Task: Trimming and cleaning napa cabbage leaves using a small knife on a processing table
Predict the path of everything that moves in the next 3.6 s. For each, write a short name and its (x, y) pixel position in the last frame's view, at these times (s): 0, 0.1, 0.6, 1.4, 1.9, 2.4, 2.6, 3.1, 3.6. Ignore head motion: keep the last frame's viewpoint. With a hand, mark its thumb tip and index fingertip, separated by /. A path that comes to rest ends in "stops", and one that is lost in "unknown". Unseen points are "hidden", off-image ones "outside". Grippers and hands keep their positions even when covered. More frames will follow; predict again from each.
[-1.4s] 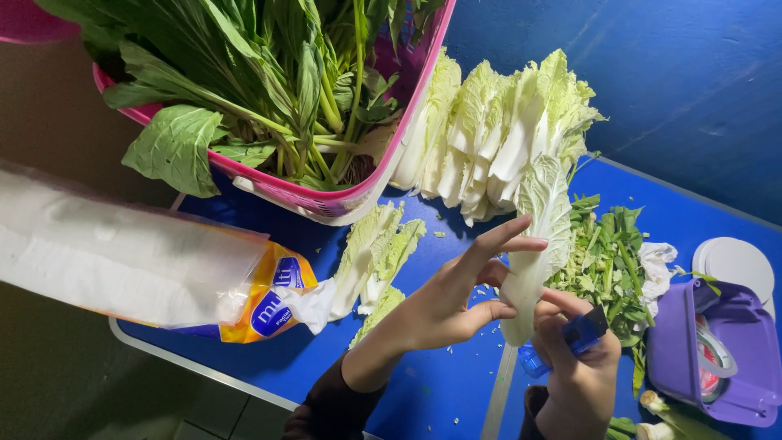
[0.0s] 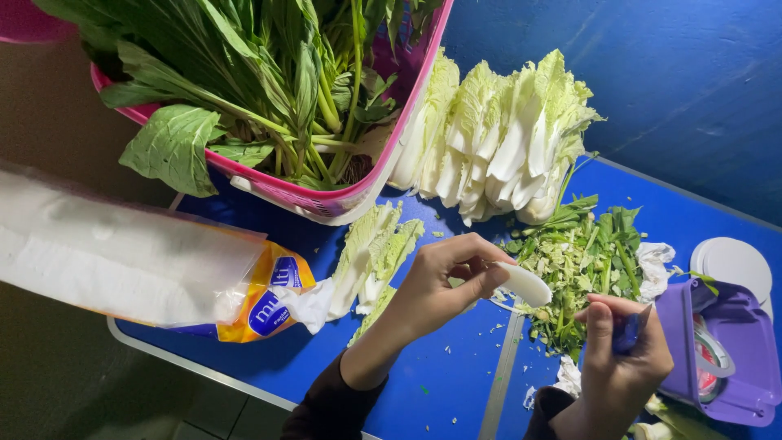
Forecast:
single napa cabbage leaf: (518, 285) (519, 289) (499, 263) (545, 241) (582, 290) (535, 318) (551, 313) (593, 331) (580, 345)
small blue knife: (631, 330) (635, 337) (630, 347) (607, 343) (630, 348) (645, 377) (654, 370) (641, 351) (665, 380)
left hand: (506, 273)/(511, 267) (507, 272)/(512, 268) (498, 255)/(501, 257) (460, 223)/(492, 226) (508, 250)/(490, 239) (472, 246)/(413, 206) (425, 251)/(382, 182) (449, 216)/(438, 181) (540, 334)/(590, 296)
right hand: (600, 301)/(595, 302) (591, 302)/(611, 311) (606, 303)/(629, 306) (587, 323)/(637, 275) (619, 315)/(686, 314) (614, 352)/(630, 359) (625, 345)/(647, 357) (612, 328)/(630, 327) (622, 355)/(642, 363)

